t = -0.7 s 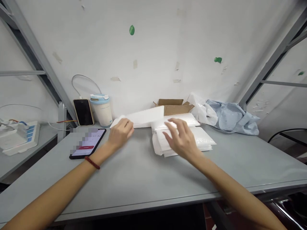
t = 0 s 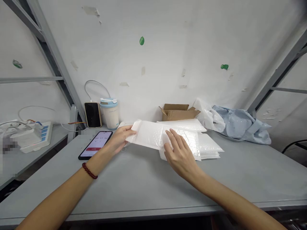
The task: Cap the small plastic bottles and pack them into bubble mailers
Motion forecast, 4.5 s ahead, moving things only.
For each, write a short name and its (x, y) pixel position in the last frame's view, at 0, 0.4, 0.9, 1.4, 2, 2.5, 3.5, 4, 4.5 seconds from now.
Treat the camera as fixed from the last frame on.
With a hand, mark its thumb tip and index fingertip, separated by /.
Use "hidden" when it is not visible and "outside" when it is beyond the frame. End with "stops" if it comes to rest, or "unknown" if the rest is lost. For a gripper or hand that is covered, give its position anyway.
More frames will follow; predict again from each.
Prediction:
white bubble mailer: (163, 138) (176, 157) (180, 160) (176, 167) (178, 166) (179, 164) (180, 166) (183, 166) (185, 166)
small clear plastic bottle: (126, 142) (126, 142) (126, 142) (133, 143) (147, 148) hidden hidden hidden hidden
small clear plastic bottle: hidden hidden hidden hidden hidden (126, 141) (130, 135) (134, 135) (150, 155)
left hand: (139, 130)/(141, 128) (153, 150)/(153, 148) (135, 130)/(131, 139) (132, 146)/(129, 147) (145, 152)/(149, 151) (121, 147)/(119, 147) (132, 136)/(133, 136) (129, 140)/(129, 139) (149, 157)/(150, 157)
right hand: (169, 147)/(167, 147) (159, 165)/(157, 143) (163, 160)/(156, 149) (160, 169)/(154, 153) (159, 165)/(155, 147) (160, 163)/(157, 145) (160, 164)/(156, 147) (160, 161)/(159, 145) (161, 161)/(157, 146)

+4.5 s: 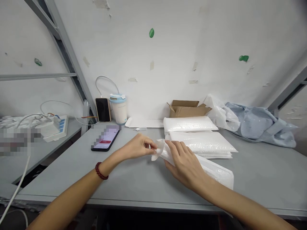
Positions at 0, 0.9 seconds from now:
left hand: (157, 152)/(158, 153) (135, 132)/(136, 133)

